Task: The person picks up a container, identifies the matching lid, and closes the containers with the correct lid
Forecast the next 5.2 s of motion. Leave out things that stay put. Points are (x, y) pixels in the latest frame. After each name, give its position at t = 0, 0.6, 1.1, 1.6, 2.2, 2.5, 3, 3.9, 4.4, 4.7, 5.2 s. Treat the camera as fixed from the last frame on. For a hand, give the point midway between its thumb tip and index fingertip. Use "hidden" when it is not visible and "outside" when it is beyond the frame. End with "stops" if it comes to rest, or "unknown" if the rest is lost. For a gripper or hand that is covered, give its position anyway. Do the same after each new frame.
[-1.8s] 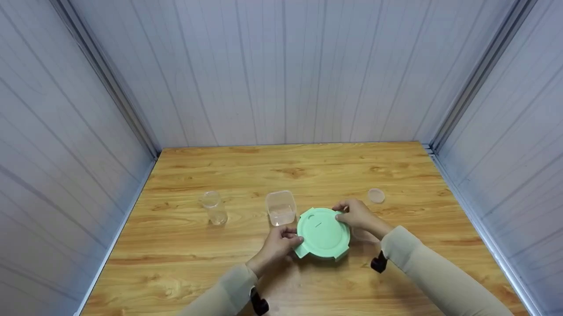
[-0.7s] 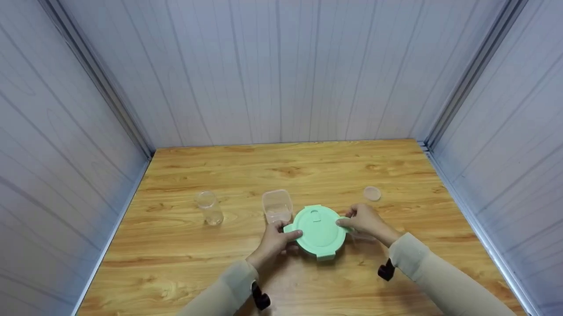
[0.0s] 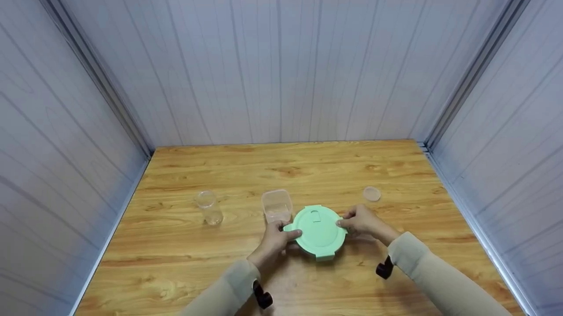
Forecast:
right hand: (339, 222) (336, 224) (335, 224) (335, 224) (323, 208) (317, 209) stops

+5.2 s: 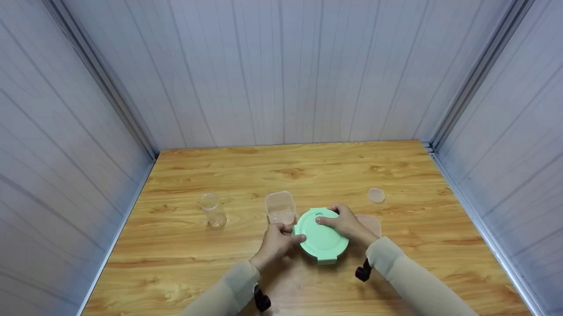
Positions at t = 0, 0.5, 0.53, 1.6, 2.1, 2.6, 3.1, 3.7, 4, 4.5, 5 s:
round container with green clip lid: (322, 234) (322, 234) (322, 234) (323, 235) (322, 235) (323, 234) (324, 231) (330, 216) (331, 207) (331, 194) (331, 186)
left hand: (297, 234) (299, 235) (299, 235) (297, 233) (297, 233) (297, 233) (299, 229) (306, 215) (307, 204) (309, 190) (308, 183)
right hand: (319, 214) (318, 214) (318, 214) (330, 217) (335, 224) (336, 225) (339, 222) (346, 207) (347, 199) (349, 186) (349, 178)

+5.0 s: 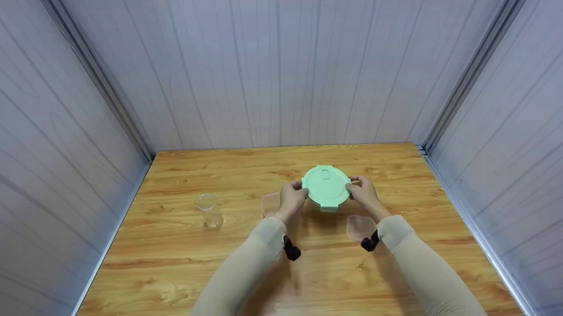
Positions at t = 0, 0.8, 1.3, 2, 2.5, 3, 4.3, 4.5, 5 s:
left hand: (304, 184) (305, 184) (305, 186) (302, 181) (304, 179) (300, 185) (274, 193) (272, 194) (267, 201)

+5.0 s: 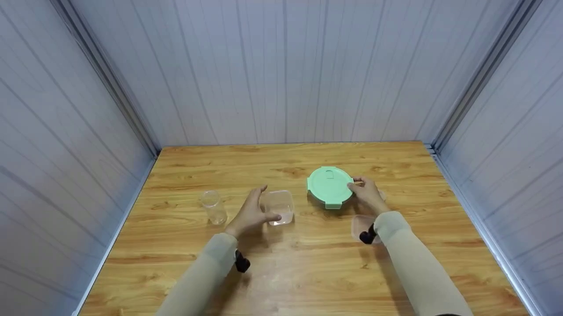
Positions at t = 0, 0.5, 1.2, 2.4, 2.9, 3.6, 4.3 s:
clear square container: (279, 207) (278, 207) (281, 209) (303, 240) (306, 244) stops
left hand: (272, 199) (273, 202) (276, 203) (299, 236) (301, 240) stops

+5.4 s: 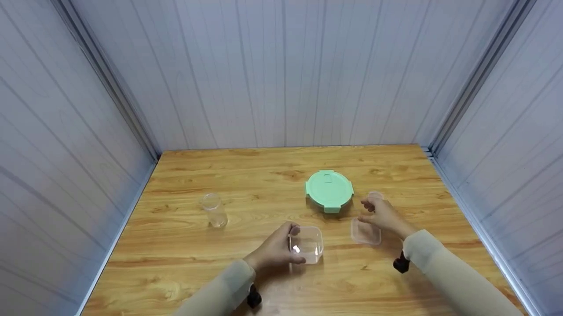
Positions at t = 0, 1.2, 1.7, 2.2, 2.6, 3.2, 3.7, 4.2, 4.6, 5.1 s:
translucent square lid: (366, 231) (365, 230) (364, 231) (363, 229) (362, 228) (364, 228) (367, 222) (365, 215) (358, 211) (347, 210)
left hand: (300, 244) (300, 244) (300, 244) (300, 244) (300, 244) (301, 244) (301, 241) (301, 233) (298, 220) (299, 213)
right hand: (356, 207) (357, 220) (357, 227) (355, 227) (355, 223) (360, 214) (363, 207) (362, 200) (355, 195) (344, 195)

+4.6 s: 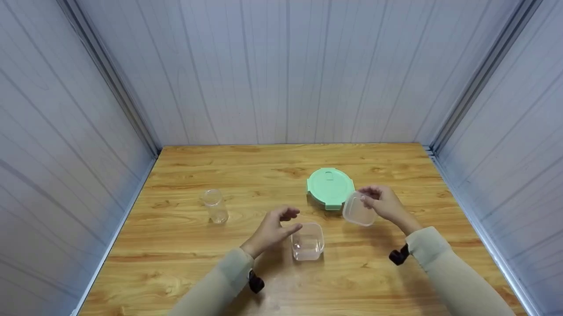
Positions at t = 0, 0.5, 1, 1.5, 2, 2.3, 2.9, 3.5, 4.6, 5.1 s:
translucent square lid: (360, 209) (349, 208) (338, 210) (330, 213) (323, 215) (321, 215) (313, 213) (311, 217) (309, 234) (309, 236)
left hand: (299, 217) (300, 211) (306, 205) (310, 204) (310, 207) (307, 208) (298, 207) (296, 210) (300, 233) (300, 238)
right hand: (357, 193) (345, 192) (334, 195) (324, 196) (318, 198) (315, 201) (314, 212) (313, 216) (310, 232) (309, 235)

